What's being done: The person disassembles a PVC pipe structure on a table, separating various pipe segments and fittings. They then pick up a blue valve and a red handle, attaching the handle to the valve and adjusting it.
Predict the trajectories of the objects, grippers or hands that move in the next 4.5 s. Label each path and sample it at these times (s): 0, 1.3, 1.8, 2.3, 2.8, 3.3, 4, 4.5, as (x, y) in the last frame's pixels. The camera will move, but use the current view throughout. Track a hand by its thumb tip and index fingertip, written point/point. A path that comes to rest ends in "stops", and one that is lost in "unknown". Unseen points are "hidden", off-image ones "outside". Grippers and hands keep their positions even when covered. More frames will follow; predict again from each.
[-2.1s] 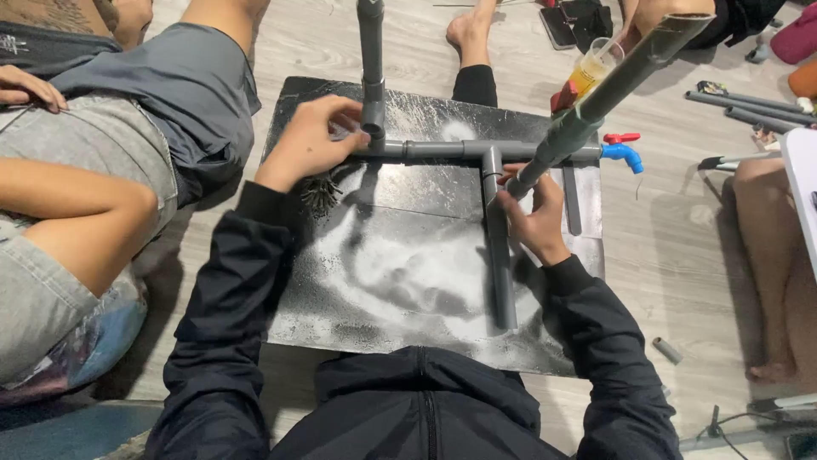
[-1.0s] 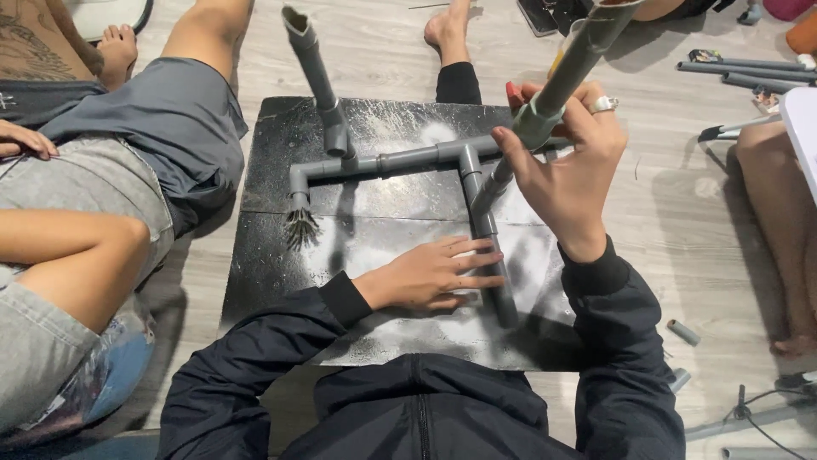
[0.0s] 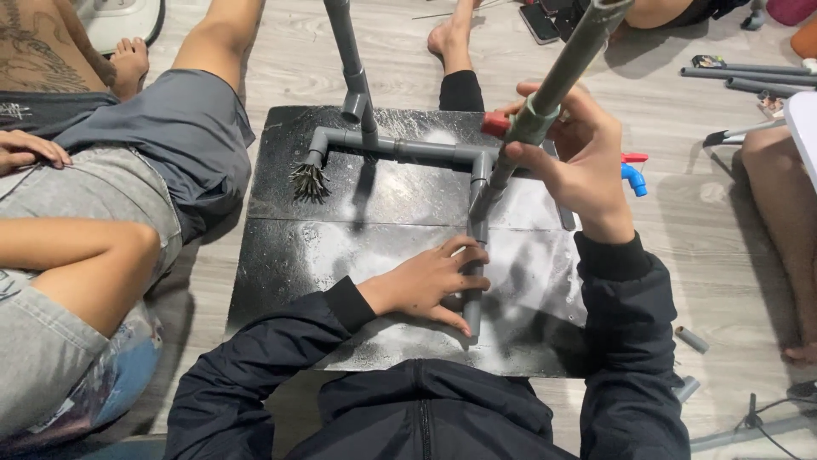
green valve with red handle on a gray pipe: (532, 121) (486, 212) (424, 207) (425, 216) (431, 216) (426, 221) stops
left hand: (470, 335)/(485, 285) (455, 271)/(449, 216) (426, 224)/(411, 213) (437, 232)/(429, 206) (447, 246)/(441, 232) (468, 285)/(484, 271) (468, 290)/(485, 274) (469, 292)/(485, 276)
right hand: (504, 159)/(524, 86) (492, 229)/(503, 168) (516, 136)/(513, 108) (470, 157)/(475, 184) (465, 159)/(472, 186) (463, 151)/(470, 189) (459, 164)/(484, 194) (466, 144)/(473, 195)

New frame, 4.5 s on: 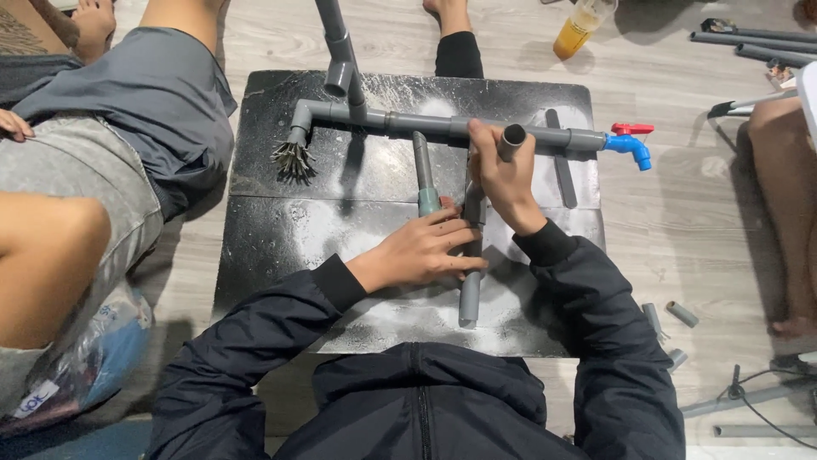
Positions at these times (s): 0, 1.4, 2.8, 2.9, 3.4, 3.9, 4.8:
gray pipe with wide stepped coupling: (504, 152) (501, 152) (518, 155) (492, 159) (443, 193) (397, 198) (322, 210)
left hand: (470, 276)/(487, 260) (469, 274)/(480, 257) (466, 272)/(476, 263) (455, 257)/(472, 250) (455, 258)/(474, 248) (443, 227)/(457, 211) (477, 294)/(512, 311)
right hand: (472, 119)/(477, 175) (472, 132)/(482, 155) (546, 142)/(532, 128) (501, 144)/(504, 104) (453, 156)/(442, 139) (476, 138)/(462, 156) (451, 174)/(480, 208)

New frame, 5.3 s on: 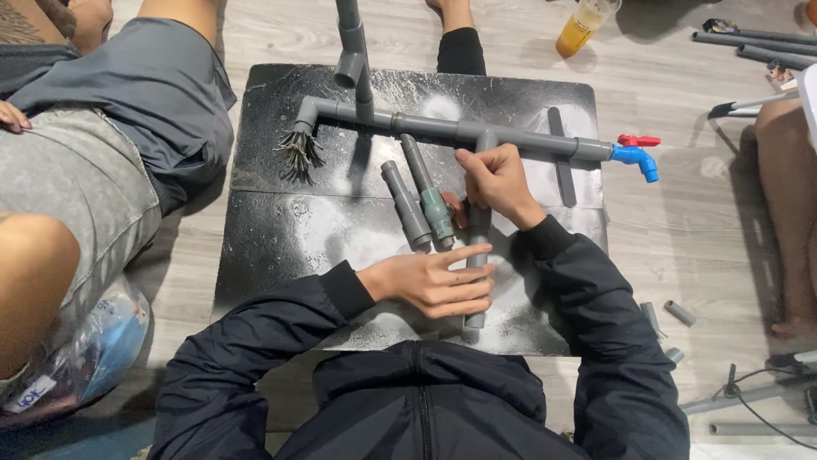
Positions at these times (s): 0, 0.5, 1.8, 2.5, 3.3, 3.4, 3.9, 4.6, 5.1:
long gray pipe assembly with blue tap and frayed end: (457, 130) (460, 128) (458, 126) (463, 137) (474, 140) stops
green valve with red handle on a gray pipe: (435, 210) (435, 210) (435, 210) (425, 194) (432, 210) (435, 213) (435, 216) (424, 200) (429, 211)
plain straight gray pipe: (476, 281) (472, 280) (390, 202) (380, 193) (378, 188) (377, 188) (379, 177) stops
gray tee fitting: (351, 57) (351, 57) (351, 57) (351, 57) (351, 57) (351, 57) (351, 57) (351, 57) (382, 188)
gray tee fitting with pipe stub: (480, 211) (479, 210) (476, 204) (483, 213) (507, 207) (508, 207) (501, 210) stops
short gray connector pipe: hidden hidden hidden hidden hidden hidden (383, 178) (383, 178) (342, 180)
left hand: (482, 301)/(491, 294) (485, 300)/(497, 296) (454, 238)/(465, 235) (461, 230)/(459, 198) (462, 229)/(452, 186) (461, 230)/(451, 184) (464, 231)/(451, 182) (461, 231)/(463, 227) (417, 203)/(429, 166)
right hand: (461, 153)/(478, 203) (454, 160)/(474, 202) (450, 161)/(473, 198) (463, 177)/(478, 203) (459, 191)/(480, 210) (458, 192)/(481, 213) (483, 176)/(498, 210) (517, 163)/(524, 203) (515, 161)/(523, 201)

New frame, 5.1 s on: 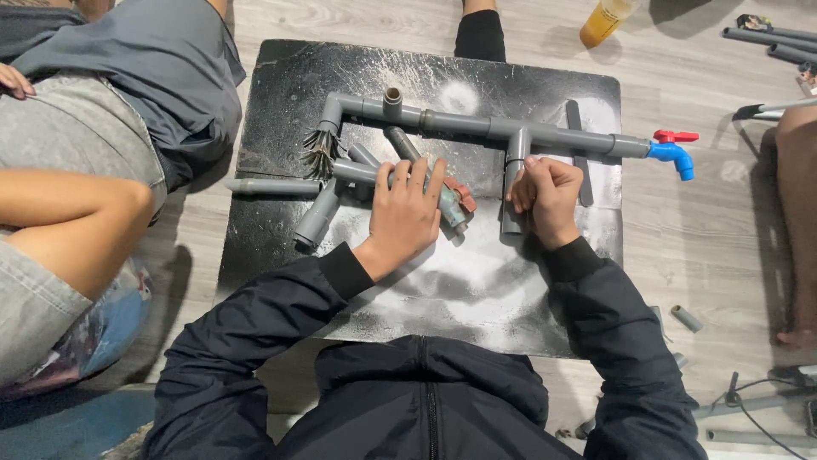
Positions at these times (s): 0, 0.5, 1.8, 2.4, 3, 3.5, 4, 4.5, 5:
gray pipe with slant-cut tip: (274, 187) (274, 187) (277, 191) (391, 184) (424, 152) (439, 137) stops
gray tee fitting: (398, 183) (437, 209) (513, 187) (519, 171) (498, 174) (492, 187) (494, 190) (488, 192) (492, 197)
gray tee fitting with pipe stub: (513, 207) (512, 207) (518, 182) stops
short gray connector pipe: (354, 171) (417, 176) (468, 164) (473, 147) (459, 158) (450, 196) stops
left hand: (426, 195)/(440, 157) (475, 235)/(485, 240) (281, 206)/(279, 185) (398, 195)/(396, 168) (423, 171)/(446, 164) (458, 204)/(458, 182) (469, 211)/(466, 185) (464, 213)/(465, 188) (465, 204)/(464, 174)
right hand: (529, 156)/(534, 198) (520, 162)/(523, 201) (482, 180)/(494, 160) (498, 168)/(501, 146) (505, 175)/(497, 150) (486, 194)/(468, 196) (487, 207)/(467, 206) (486, 213)/(460, 207) (486, 207)/(475, 199)

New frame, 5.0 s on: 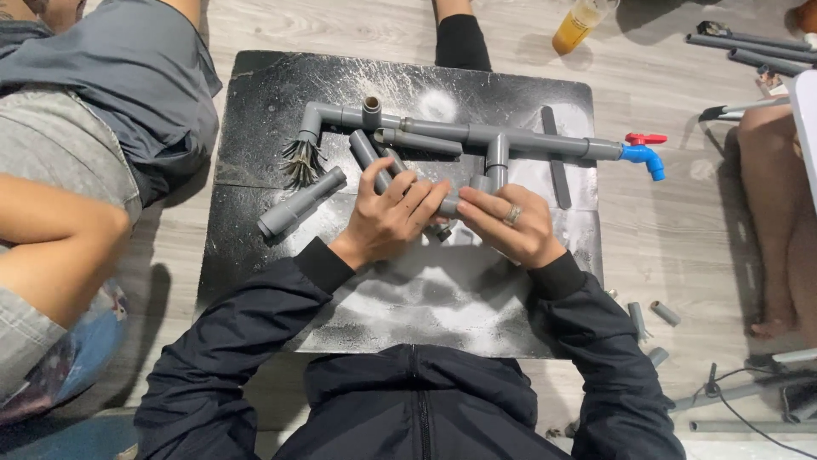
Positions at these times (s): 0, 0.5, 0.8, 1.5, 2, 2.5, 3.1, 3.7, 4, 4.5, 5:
gray tee fitting: (475, 202) (450, 223) (441, 227) (472, 195) (454, 208) (456, 207) (470, 189) stops
gray tee fitting with pipe stub: (497, 184) (497, 184) (497, 184) hidden hidden hidden (503, 199) (508, 197) (511, 201) (507, 212) (518, 216)
short gray connector pipe: (431, 201) (415, 206) (411, 208) (408, 200) (396, 223) hidden hidden (340, 225) stops
left hand: (448, 209)/(447, 179) (434, 178)/(413, 199) (422, 178)/(412, 196) (434, 195)/(403, 193) (415, 210)/(413, 199) (401, 193)/(423, 152) (402, 198)/(421, 146) (414, 193)/(419, 151) (417, 193)/(417, 156) (418, 194)/(411, 170) (419, 193)/(411, 171)
right hand: (469, 211)/(458, 203) (440, 229)/(436, 189) (442, 229)/(439, 204) (485, 182)/(467, 170) (463, 192)/(449, 188) (474, 199)/(444, 195) (488, 192)/(525, 167) (495, 192)/(517, 160) (488, 191)/(514, 160) (495, 215)/(512, 173) (505, 205)/(517, 184)

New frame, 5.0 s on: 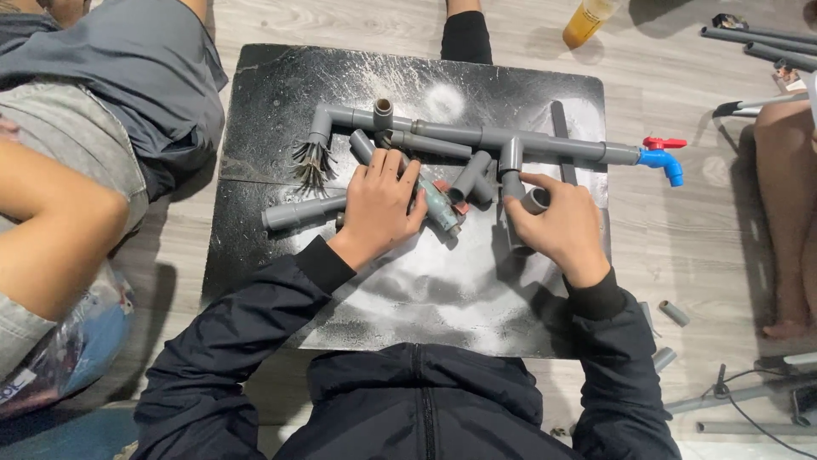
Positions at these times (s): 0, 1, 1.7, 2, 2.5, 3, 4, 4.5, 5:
gray tee fitting with pipe stub: (523, 211) (501, 222) (488, 222) (474, 228) (461, 230) (457, 240) (521, 197) (500, 234) (502, 237)
left hand: (424, 188)/(415, 166) (456, 241)/(452, 199) (452, 213)/(444, 186) (438, 193)/(449, 176) (423, 183)/(413, 204) (420, 185)/(413, 207) (447, 218)/(459, 178) stops
right hand: (509, 201)/(522, 180) (475, 240)/(470, 210) (476, 221)/(470, 199) (444, 234)/(449, 202) (438, 245)/(442, 211) (440, 244)/(445, 218) (483, 203)/(545, 168) (514, 185)/(541, 206) (608, 171)/(617, 126)

